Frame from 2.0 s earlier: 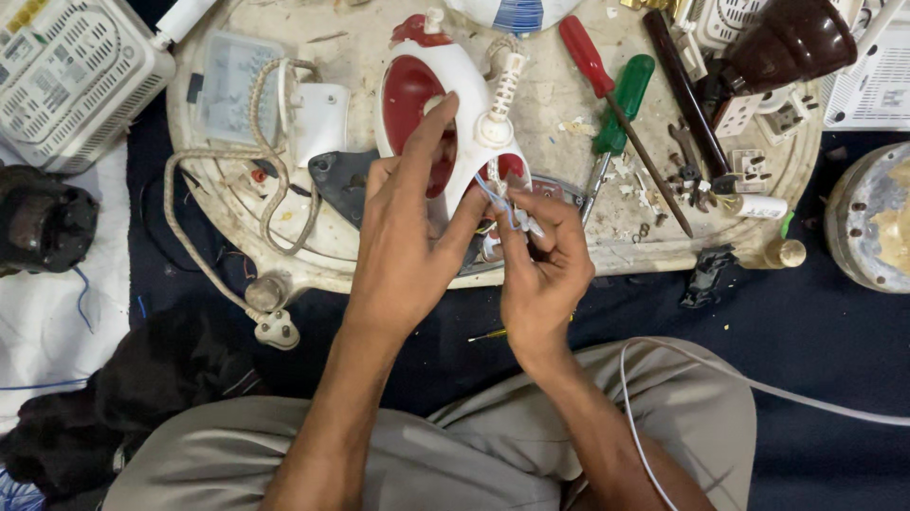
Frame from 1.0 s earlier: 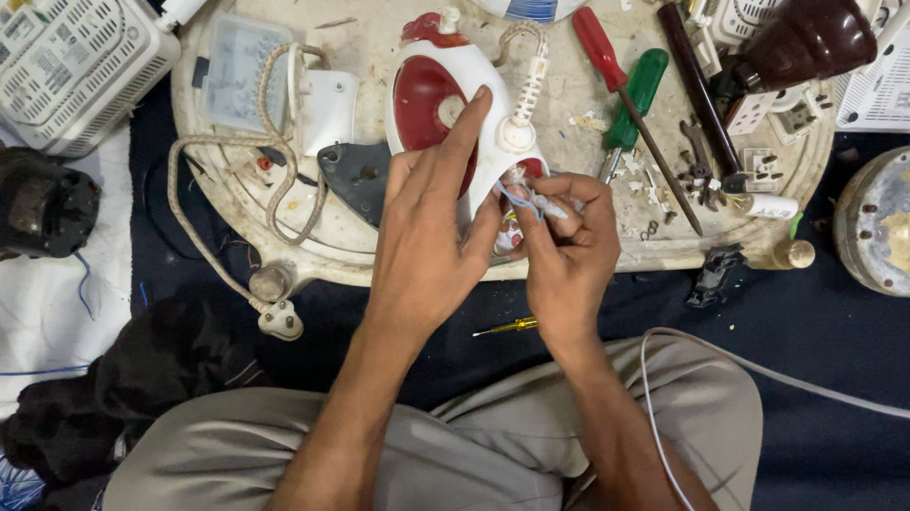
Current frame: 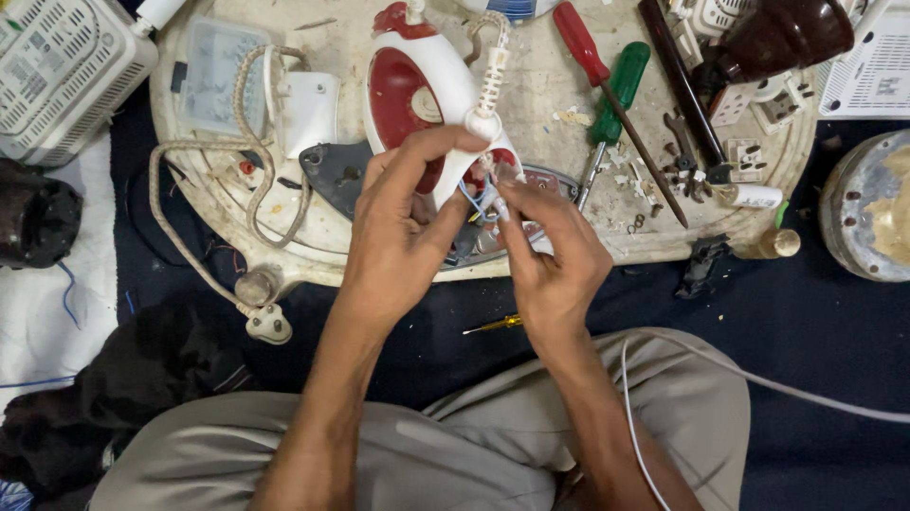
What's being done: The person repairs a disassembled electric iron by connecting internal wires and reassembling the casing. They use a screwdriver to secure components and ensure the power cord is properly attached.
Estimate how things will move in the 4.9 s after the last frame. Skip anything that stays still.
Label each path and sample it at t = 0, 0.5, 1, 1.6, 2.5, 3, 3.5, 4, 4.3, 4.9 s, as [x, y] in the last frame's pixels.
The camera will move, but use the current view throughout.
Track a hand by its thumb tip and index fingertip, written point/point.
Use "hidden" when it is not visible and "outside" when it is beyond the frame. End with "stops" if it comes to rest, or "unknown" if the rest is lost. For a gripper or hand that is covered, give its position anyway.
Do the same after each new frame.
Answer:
left hand: [459, 201]/[471, 142] [450, 202]/[432, 153] [445, 199]/[420, 156] [446, 189]/[441, 157] [437, 190]/[392, 168] [440, 191]/[410, 165] [453, 200]/[471, 156] [478, 221]/[462, 164] [473, 222]/[476, 170] [462, 231]/[469, 190]
right hand: [505, 212]/[510, 187] [490, 211]/[488, 191] [490, 219]/[496, 191] [486, 203]/[503, 189] [490, 208]/[481, 171] [492, 211]/[488, 189] [487, 190]/[515, 142] [494, 186]/[506, 147] [496, 180]/[505, 145] [499, 178]/[508, 136]

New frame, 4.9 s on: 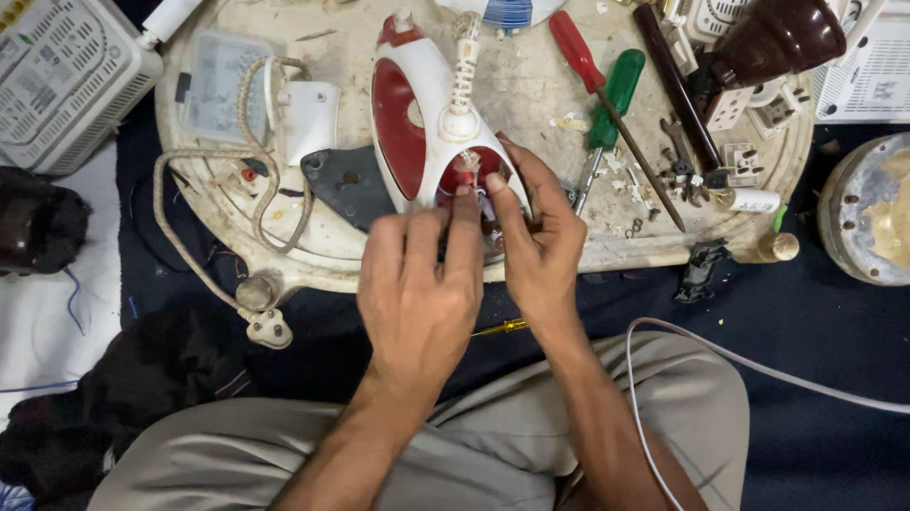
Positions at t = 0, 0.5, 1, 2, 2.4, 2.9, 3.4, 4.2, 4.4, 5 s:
red and white iron casing: [438, 116] [442, 120] [438, 114] [441, 117] [438, 112] [435, 111] [437, 120] [447, 128] stops
left hand: [458, 235]/[464, 195] [463, 211]/[463, 173] [459, 202]/[457, 177] [455, 202]/[462, 174] [456, 199]/[456, 176] [455, 199]/[453, 171] [461, 202]/[458, 181] [467, 202]/[466, 168] [467, 192]/[439, 156] [464, 199]/[434, 159]
right hand: [495, 182]/[503, 142] [505, 178]/[504, 147] [477, 199]/[502, 145] [485, 188]/[504, 154] [481, 201]/[529, 179] [481, 207]/[489, 178] [483, 202]/[492, 172] [486, 203]/[534, 156] [491, 199]/[507, 164] [488, 202]/[506, 150]

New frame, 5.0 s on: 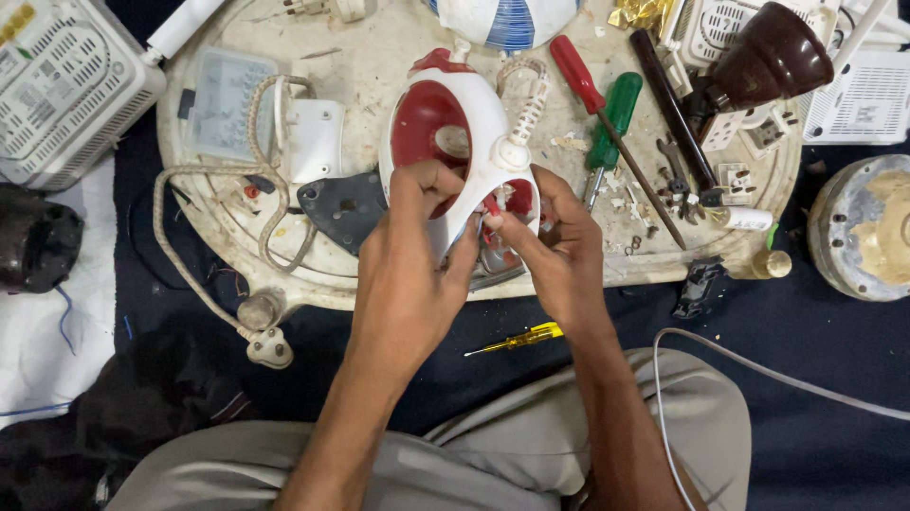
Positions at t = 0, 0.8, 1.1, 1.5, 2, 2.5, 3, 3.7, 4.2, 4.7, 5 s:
red and white iron casing: [461, 150] [460, 147] [454, 145] [449, 150] [452, 145] [453, 144] [455, 143] [488, 158] [492, 161] [489, 167] [476, 161]
dark grey iron base plate: [355, 210] [355, 210] [355, 210] [355, 210] [355, 210] [355, 210] [355, 210] [361, 226] [356, 229] [361, 232] [351, 232]
left hand: [475, 220]/[446, 181] [468, 238]/[459, 164] [469, 235]/[458, 160] [457, 241]/[437, 164] [462, 229]/[446, 167] [461, 217]/[451, 168] [463, 205]/[450, 171] [485, 218]/[489, 168] [501, 241]/[486, 167] [497, 248]/[488, 176] [490, 235]/[477, 176]
right hand: [495, 221]/[512, 169] [495, 217]/[510, 169] [491, 211]/[510, 170] [481, 215]/[498, 176] [482, 208]/[501, 175] [482, 209]/[500, 185] [486, 208]/[505, 184] [502, 219]/[536, 186] [504, 224]/[545, 195] [504, 234]/[533, 187] [508, 249]/[528, 180]

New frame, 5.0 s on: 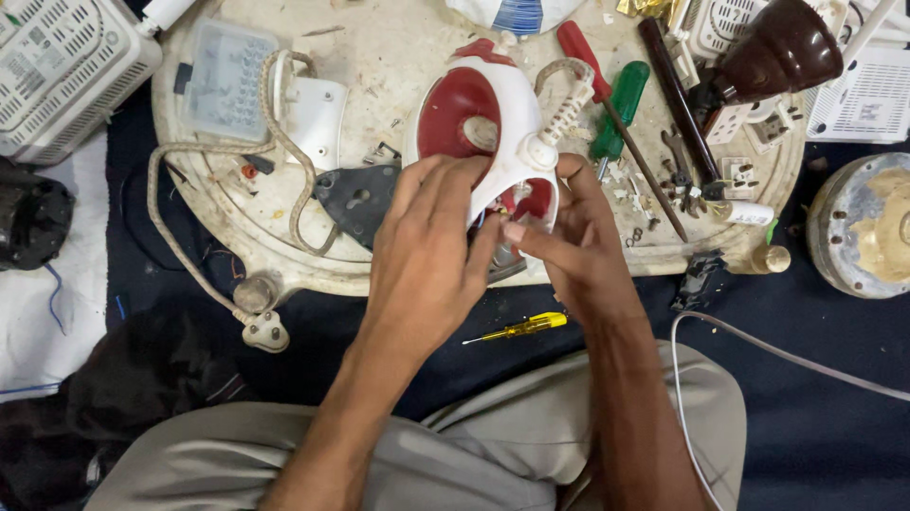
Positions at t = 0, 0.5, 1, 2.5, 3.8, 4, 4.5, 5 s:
red and white iron casing: [483, 142] [464, 131] [467, 119] [481, 121] [465, 126] [466, 122] [477, 126] [476, 124]
left hand: [495, 218]/[484, 156] [483, 201]/[453, 152] [483, 197]/[456, 146] [485, 203]/[463, 133] [478, 207]/[451, 138] [477, 203]/[450, 138] [481, 196]/[468, 136] [487, 195]/[470, 141]
right hand: [513, 233]/[535, 163] [485, 233]/[513, 148] [519, 201]/[524, 156] [510, 192]/[530, 145] [498, 205]/[518, 152] [488, 205]/[519, 148] [502, 194]/[531, 157] [504, 199]/[534, 160]

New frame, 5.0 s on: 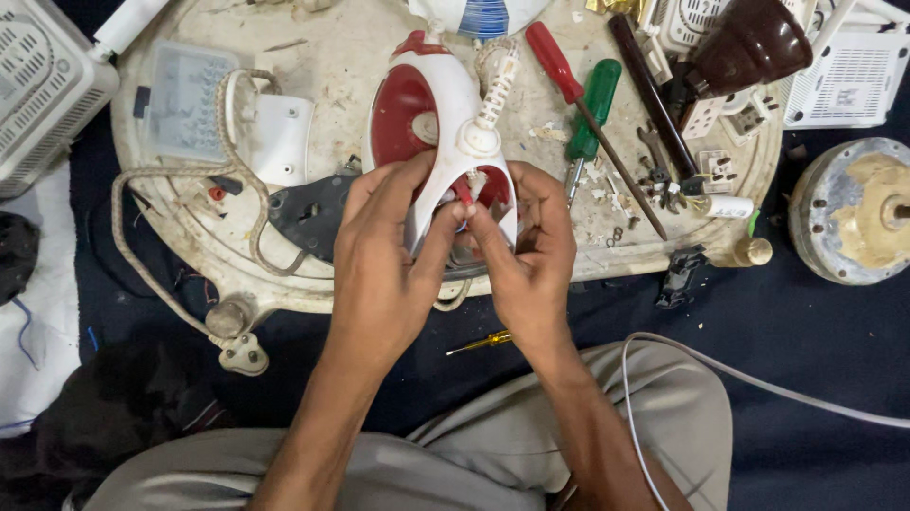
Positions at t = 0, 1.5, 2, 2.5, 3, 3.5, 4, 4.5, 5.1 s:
red and white iron casing: [441, 136] [429, 138] [429, 132] [426, 134] [429, 127] [430, 124] [424, 127] [426, 130] [443, 126]
left hand: [455, 210]/[433, 155] [449, 211]/[417, 152] [440, 202]/[413, 148] [445, 206]/[424, 158] [441, 198]/[411, 151] [449, 201]/[409, 154] [440, 198]/[403, 151] [437, 199]/[403, 154] [442, 211]/[424, 142]
right hand: [476, 211]/[504, 169] [456, 227]/[489, 170] [458, 223]/[488, 166] [478, 205]/[488, 161] [476, 205]/[494, 154] [472, 210]/[490, 147] [466, 211]/[483, 150] [453, 214]/[482, 151] [470, 212]/[507, 159]

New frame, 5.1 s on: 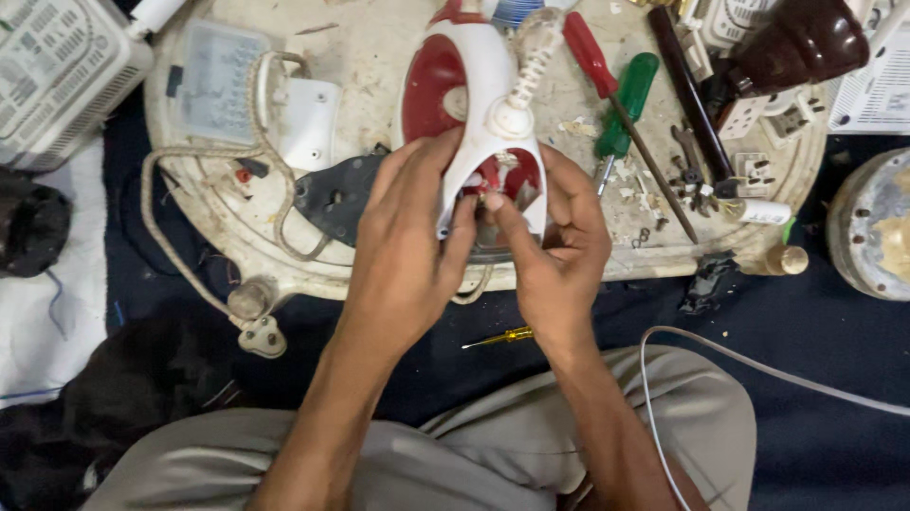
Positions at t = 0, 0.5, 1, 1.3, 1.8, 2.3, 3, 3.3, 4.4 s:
red and white iron casing: [475, 114] [464, 118] [466, 118] [480, 119] [482, 119] [538, 89] [590, 82] [583, 80] [545, 88]
dark grey iron base plate: [341, 199] [337, 201] [337, 198] [345, 197] [402, 201] [427, 177] [443, 117] [435, 127] [425, 156]
left hand: [470, 201]/[456, 128] [473, 192]/[445, 136] [484, 195]/[464, 135] [484, 200]/[462, 115] [492, 286]/[503, 271] [457, 273]/[493, 236] [520, 238]/[499, 179] [517, 249]/[508, 189] [427, 229]/[444, 212]
right hand: [497, 203]/[537, 151] [489, 208]/[526, 153] [496, 208]/[517, 156] [500, 198]/[529, 147] [497, 192]/[531, 140] [549, 166]/[572, 131] [589, 149]/[605, 116] [578, 152]/[602, 116] [548, 154]/[570, 119]

